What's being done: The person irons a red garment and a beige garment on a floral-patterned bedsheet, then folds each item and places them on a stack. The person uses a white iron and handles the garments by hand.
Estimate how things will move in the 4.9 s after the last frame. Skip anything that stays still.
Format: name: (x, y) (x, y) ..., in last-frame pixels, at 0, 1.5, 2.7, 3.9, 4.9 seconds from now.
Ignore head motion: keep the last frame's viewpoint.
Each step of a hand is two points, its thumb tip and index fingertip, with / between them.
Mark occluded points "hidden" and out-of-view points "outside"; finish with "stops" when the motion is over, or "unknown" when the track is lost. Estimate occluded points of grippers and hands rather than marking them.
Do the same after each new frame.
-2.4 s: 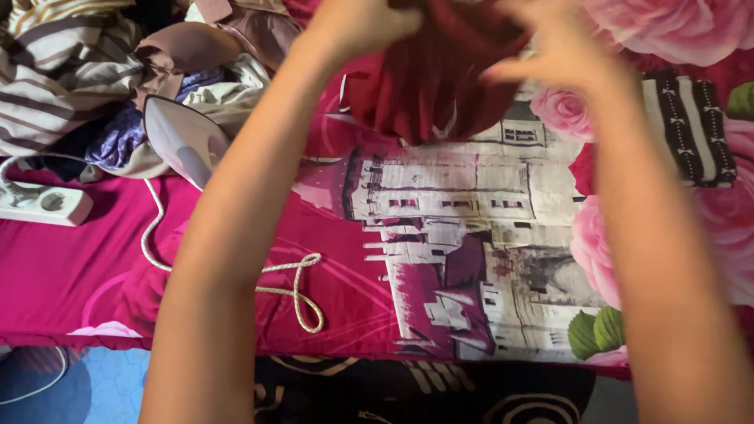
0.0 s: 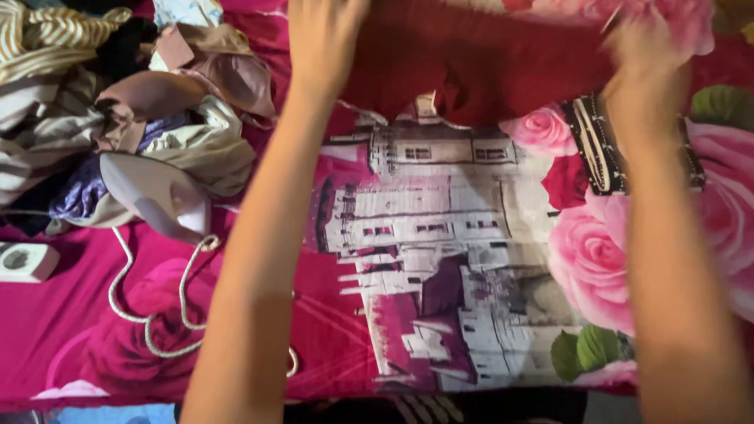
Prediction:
red shorts with white trim: (471, 61) (416, 172) (432, 194) (382, 178) (349, 153)
right hand: (626, 56)/(612, 55) (490, 256)/(488, 246) (596, 181)/(591, 166) (438, 175)/(440, 146) (448, 141)/(430, 154)

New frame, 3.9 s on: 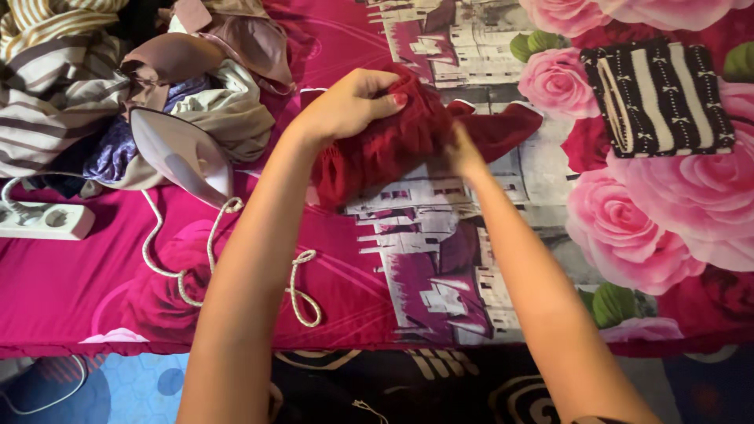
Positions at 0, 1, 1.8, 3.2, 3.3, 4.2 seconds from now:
red shorts with white trim: (395, 141) (365, 111) (378, 160) (431, 140) (435, 149) (426, 28)
left hand: (405, 98)/(414, 102) (312, 29)/(324, 20) (278, 88)/(290, 86) (259, 36)/(258, 54) (262, 42)/(261, 65) (297, 39)/(293, 40)
right hand: (448, 148)/(451, 118) (460, 109)/(441, 124) (471, 183)/(485, 198) (605, 109)/(601, 94) (601, 110)/(594, 110) (549, 88)/(556, 74)

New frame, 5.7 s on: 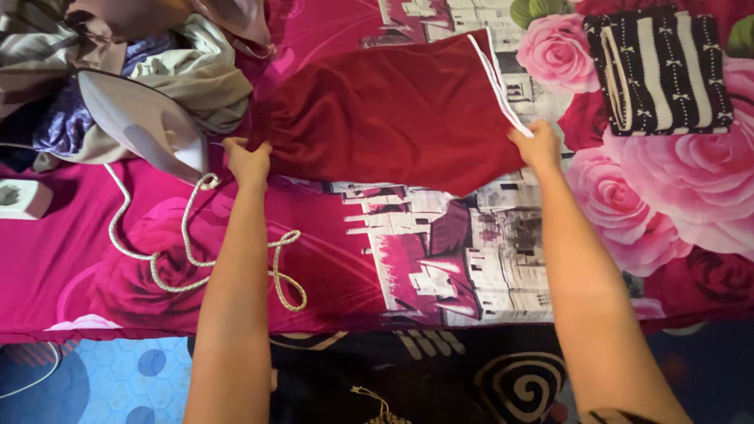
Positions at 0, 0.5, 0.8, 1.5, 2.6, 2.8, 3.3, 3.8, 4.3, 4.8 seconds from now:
red shorts with white trim: (389, 115) (392, 125) (399, 135) (404, 154) (400, 137) (393, 131) stops
white corded iron: (147, 124) (147, 124) (147, 124) (147, 124) (147, 124) (147, 124) (147, 124) (128, 105) (175, 67) (400, 142)
left hand: (269, 144)/(243, 140) (260, 156)/(232, 132) (281, 138)/(261, 102) (305, 118)/(296, 105) (309, 79)/(302, 66) (358, 111)/(356, 88) (361, 146)/(350, 112) (174, 126)/(133, 136) (194, 88)/(171, 81) (441, 104)/(425, 107)
right hand: (508, 131)/(521, 131) (520, 163)/(544, 164) (524, 141)/(545, 144) (498, 79)/(503, 70) (503, 66)/(520, 48) (487, 88)/(492, 65) (488, 130)/(500, 104) (512, 140)/(517, 121) (517, 146)/(519, 127) (509, 162)/(515, 140)

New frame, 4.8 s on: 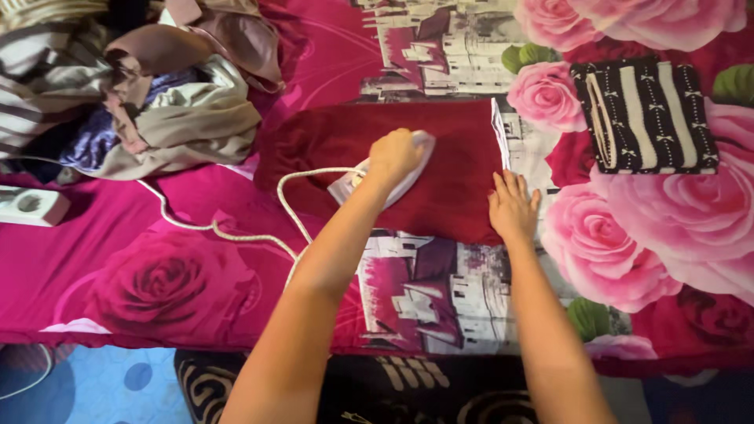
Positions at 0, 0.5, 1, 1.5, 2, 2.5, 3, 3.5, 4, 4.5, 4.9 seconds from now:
white corded iron: (386, 171) (378, 178) (368, 175) (401, 163) (429, 175) (404, 184) (389, 186) (403, 168) (454, 164) (447, 156) (464, 152)
left hand: (422, 139)/(409, 141) (392, 129)/(368, 116) (304, 173)/(310, 180) (310, 160)/(307, 154) (339, 202)/(310, 161) (332, 216)/(299, 165) (330, 216)/(297, 162) (330, 220)/(297, 164) (344, 184)/(327, 142) (364, 162)/(351, 138) (371, 165)/(350, 135)
right hand: (490, 192)/(496, 172) (491, 188)/(495, 171) (363, 142)/(382, 167) (406, 146)/(408, 144) (398, 159)/(429, 155) (377, 176)/(403, 167) (365, 182)/(387, 171) (373, 158)/(403, 146) (426, 142)/(452, 147) (423, 129)/(452, 128) (439, 124)/(468, 120)

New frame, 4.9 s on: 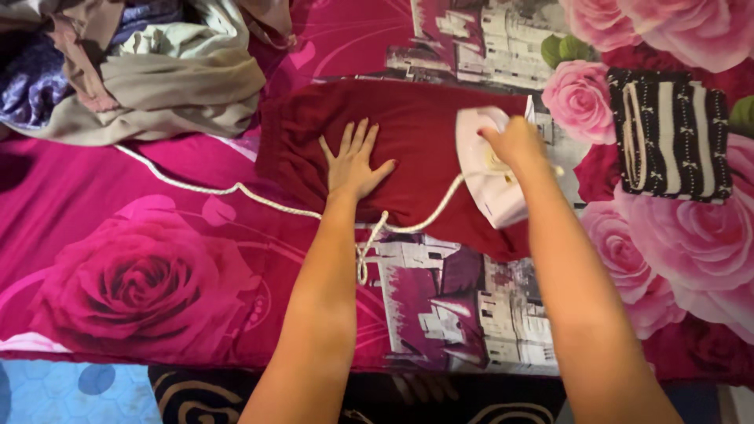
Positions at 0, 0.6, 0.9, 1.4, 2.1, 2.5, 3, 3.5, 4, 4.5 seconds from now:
white corded iron: (495, 165) (523, 158) (532, 164) (546, 181) (541, 199) (537, 178) (510, 202) (545, 233) (512, 226) (419, 193)
left hand: (395, 163)/(373, 122) (394, 164)/(372, 122) (396, 166)/(372, 122) (398, 165)/(374, 121) (397, 168)/(368, 121) (397, 167)/(369, 120) (396, 170)/(389, 125) (400, 276)/(416, 203) (370, 294)/(395, 253) (329, 162)/(324, 138)
right hand: (480, 130)/(509, 130) (506, 124)/(536, 128) (521, 129)/(549, 135) (533, 147)/(563, 152) (531, 162)/(560, 167) (527, 143)/(552, 146) (493, 187)/(506, 177) (526, 223)/(532, 202) (496, 212)/(501, 192) (394, 188)/(411, 164)

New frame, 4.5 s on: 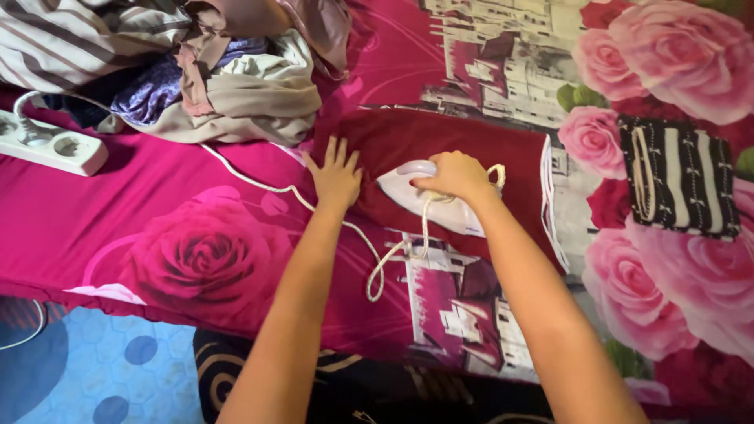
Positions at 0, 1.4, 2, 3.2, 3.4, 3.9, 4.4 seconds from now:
white corded iron: (436, 196) (451, 186) (502, 190) (541, 189) (539, 185) (544, 189) (541, 209)
right hand: (415, 188)/(430, 172) (439, 165)/(459, 157) (489, 162)/(512, 164) (530, 161)/(555, 168) (530, 159)/(558, 162) (533, 156)/(559, 164) (530, 179)/(558, 186)

